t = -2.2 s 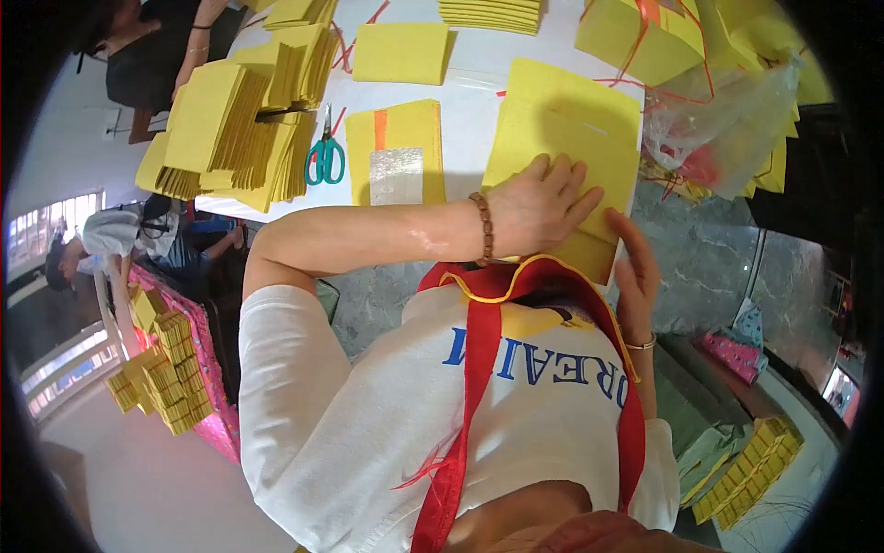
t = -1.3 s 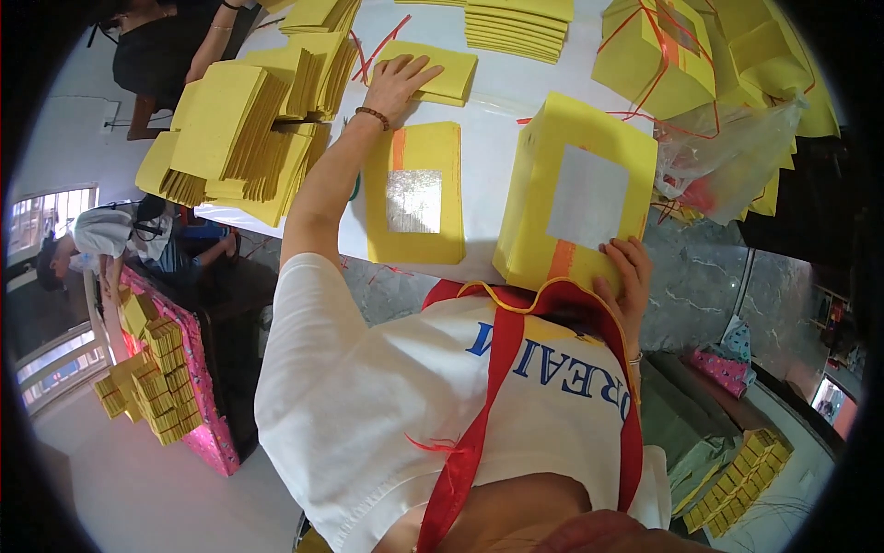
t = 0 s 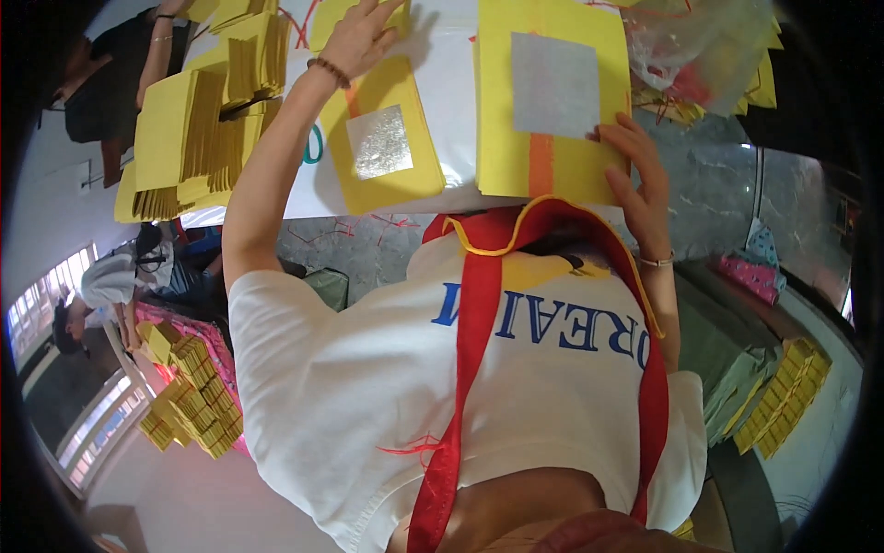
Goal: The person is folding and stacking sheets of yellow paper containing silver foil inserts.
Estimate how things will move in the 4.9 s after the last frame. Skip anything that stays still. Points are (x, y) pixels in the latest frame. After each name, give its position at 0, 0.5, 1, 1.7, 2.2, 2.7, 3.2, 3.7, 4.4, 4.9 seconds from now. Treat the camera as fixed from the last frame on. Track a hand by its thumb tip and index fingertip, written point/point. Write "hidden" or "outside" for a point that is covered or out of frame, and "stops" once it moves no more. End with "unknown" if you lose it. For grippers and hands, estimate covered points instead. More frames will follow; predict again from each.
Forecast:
yellow paper sheets with silver foil: (555, 90) (552, 103) (554, 98) (551, 96) (559, 88) (557, 98) (575, 124) (559, 108) (566, 112) (558, 108)
left hand: (388, 37)/outside (512, 186)/(528, 161) (509, 147)/(510, 137) (501, 137)/(500, 138) (520, 195)/(525, 64) (498, 129)/(527, 97) (502, 140)/(503, 127) (505, 119)/(481, 56) (559, 182)/(603, 129) (547, 177)/(579, 133)
right hand: (606, 169)/(604, 131) (622, 159)/(604, 133) (636, 174)/(603, 130) (618, 178)/(607, 124) (615, 142)/(615, 115) (603, 147)/(644, 98) (591, 178)/(596, 142) (601, 138)/(601, 113) (598, 139)/(600, 114) (601, 173)/(613, 132)

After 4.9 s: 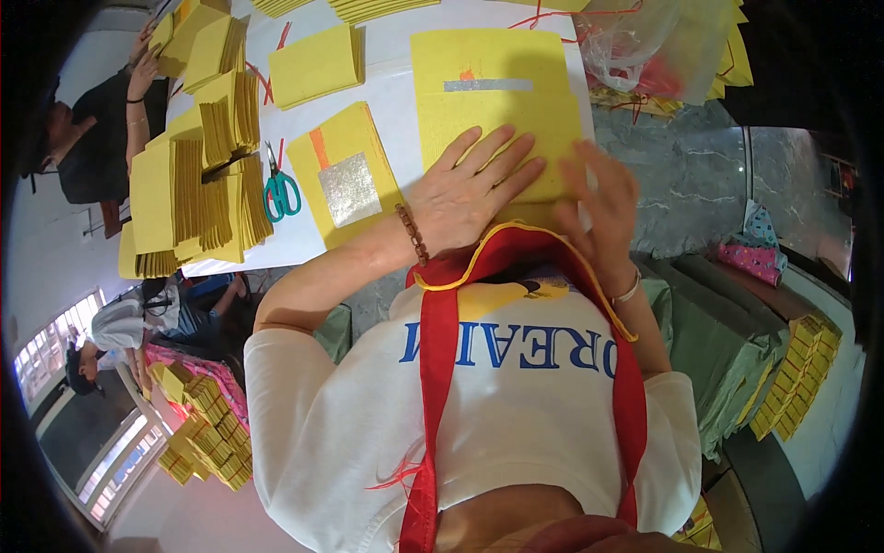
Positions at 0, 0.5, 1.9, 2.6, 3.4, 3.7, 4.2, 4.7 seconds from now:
yellow paper sheets with silver foil: (500, 144) (501, 144) (327, 63) (318, 61) stops
yellow paper sheets with silver foil: hidden hidden (499, 126) (499, 126) (497, 137) (496, 133) (499, 126) (501, 159)
left hand: (505, 209)/(532, 160) (524, 209)/(535, 149) (331, 88)/(345, 58) (327, 87)/(333, 47) (461, 212)/(466, 200) (457, 196)/(457, 193) (459, 190)/(463, 180) (416, 184)/(453, 169)
right hand: (557, 199)/(564, 156) (540, 226)/(536, 175) (588, 174)/(590, 142) (582, 169)/(576, 132) (605, 145)/(557, 138) (603, 143)/(555, 134) (562, 165)/(558, 128) (562, 186)/(562, 159)

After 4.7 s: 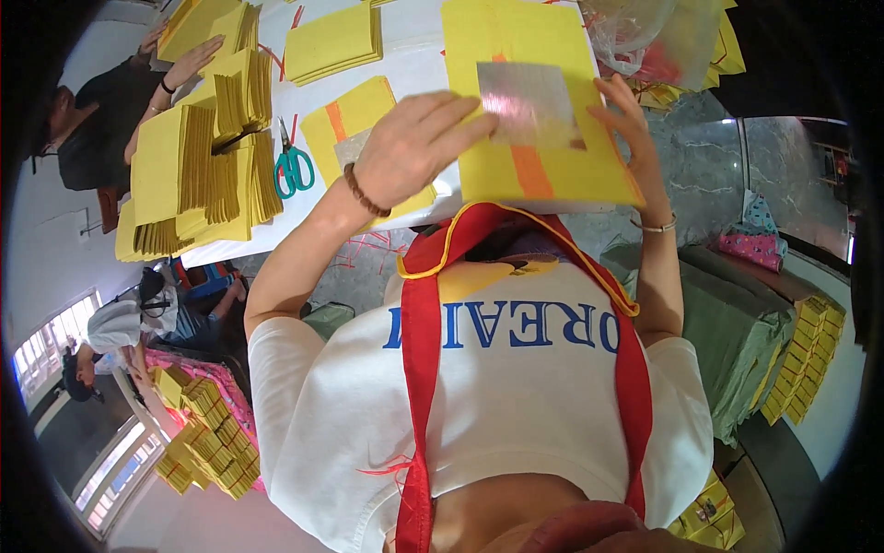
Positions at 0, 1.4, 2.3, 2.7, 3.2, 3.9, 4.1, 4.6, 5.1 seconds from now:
yellow paper sheets with silver foil: (535, 108) (519, 95) (519, 93) (522, 91) (317, 13) (338, 44) (338, 42) (330, 37) (330, 37)
left hand: (448, 135)/(488, 116) (458, 92)/(430, 45) (528, 179)/(550, 119) (545, 138)/(554, 105) (318, 37)/(328, 6) (341, 74)/(351, 41) (341, 73)/(351, 40) (379, 61)/(397, 30) (499, 180)/(514, 157)
right hand: (588, 141)/(588, 113) (571, 110)/(578, 82) (543, 185)/(562, 126) (635, 131)/(614, 94) (601, 143)/(597, 111) (595, 145)/(590, 119) (594, 143)/(591, 115) (591, 132)/(590, 104) (593, 121)/(583, 109)

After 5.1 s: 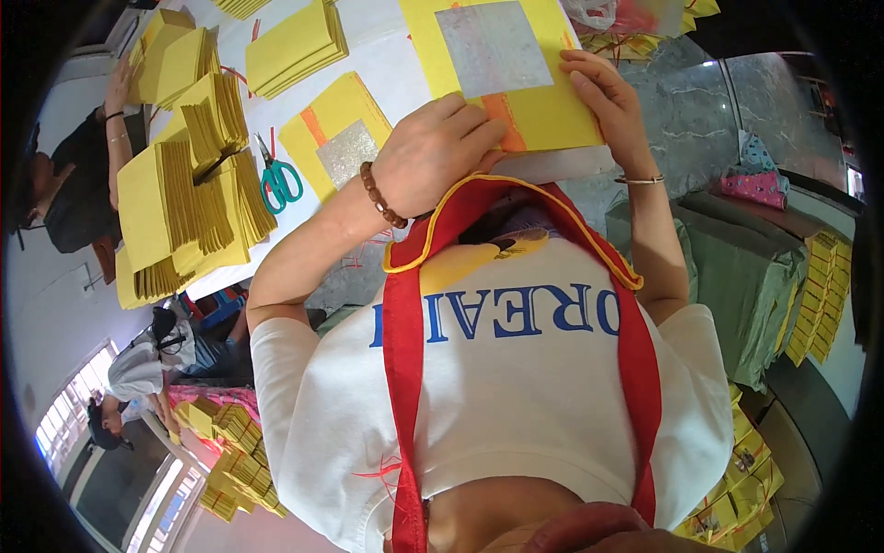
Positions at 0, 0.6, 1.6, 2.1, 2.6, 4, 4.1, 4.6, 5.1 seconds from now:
yellow paper sheets with silver foil: (499, 58) (499, 55) (495, 54) (500, 51) (501, 57) (518, 53) (508, 48) (496, 45) (498, 41)
left hand: (488, 156)/(500, 129) (484, 129)/(484, 120) (480, 107)/(482, 115) (484, 120)/(494, 90) (475, 148)/(488, 72) (457, 84)/(444, 93) (451, 70)/(447, 79) (448, 65)/(411, 26) (445, 68)/(427, 22)
right hand: (575, 79)/(563, 68) (620, 63)/(566, 61) (594, 109)/(562, 62) (571, 103)/(559, 67) (567, 102)/(570, 43) (562, 91)/(558, 61) (570, 76)/(580, 32) (555, 61)/(552, 34) (553, 57)/(554, 33)

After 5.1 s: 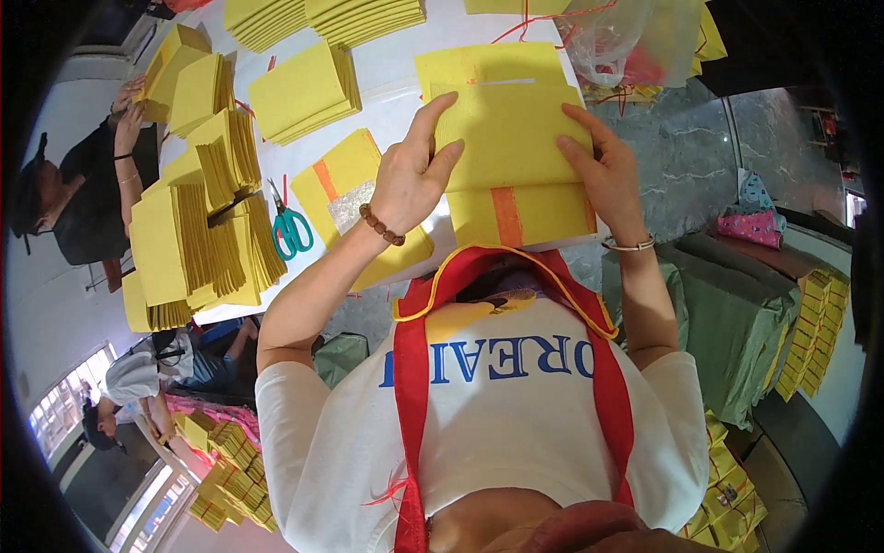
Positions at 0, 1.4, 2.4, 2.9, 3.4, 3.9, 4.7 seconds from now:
yellow paper sheets with silver foil: (510, 135) (501, 137) (280, 71) (315, 90) (310, 88) stops
yellow paper sheets with silver foil: hidden hidden (506, 129) (506, 129) (506, 129) (506, 129) (507, 146)
left hand: (457, 150)/(442, 98) (519, 201)/(527, 135) (273, 103)/(282, 63) (316, 119)/(331, 82) (321, 125)/(323, 74) (428, 172)/(448, 127) (494, 231)/(496, 216)
right hand: (561, 141)/(564, 111) (521, 223)/(531, 154) (590, 160)/(588, 125) (578, 165)/(575, 135) (570, 168)/(567, 137) (556, 171)/(557, 142) (582, 152)/(557, 156)

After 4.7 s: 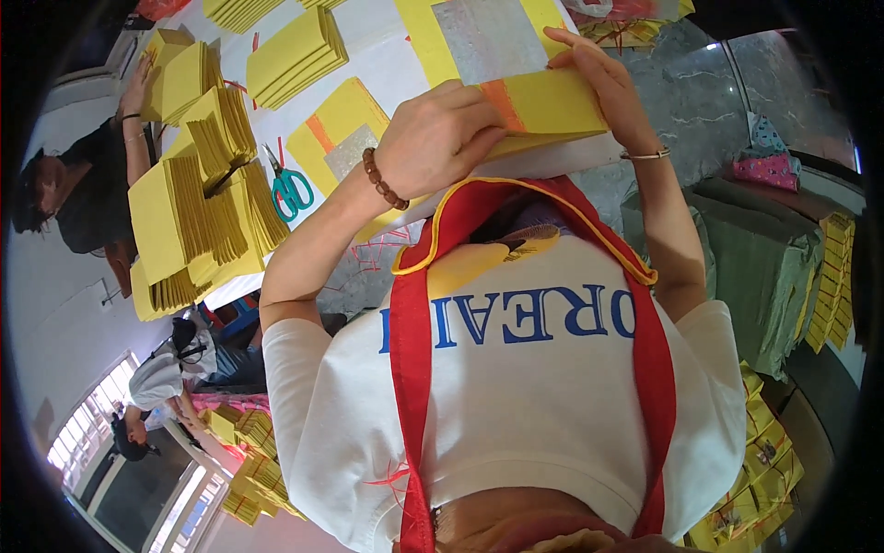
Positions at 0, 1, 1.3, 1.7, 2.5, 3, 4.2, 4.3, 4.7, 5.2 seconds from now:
yellow paper sheets with silver foil: (495, 55) (493, 34) (514, 81) (514, 57) (494, 62) (496, 60) (510, 57) (506, 54) (487, 31) (279, 43)
left hand: (494, 138)/(493, 123) (422, 95)/(458, 59) (447, 130)/(465, 101) (448, 103)/(445, 82) (443, 95)/(421, 49) (487, 109)/(501, 49) (524, 114)/(522, 79) (528, 111)/(520, 82) (485, 62)/(481, 39) (277, 63)/(275, 37)
right hand: (575, 54)/(551, 65) (564, 87)/(547, 57) (576, 103)/(563, 78) (564, 84)/(556, 53) (557, 65)/(548, 49) (554, 65)/(545, 49) (533, 139)/(541, 63) (536, 141)/(543, 60) (572, 104)/(593, 19) (572, 87)/(563, 40)

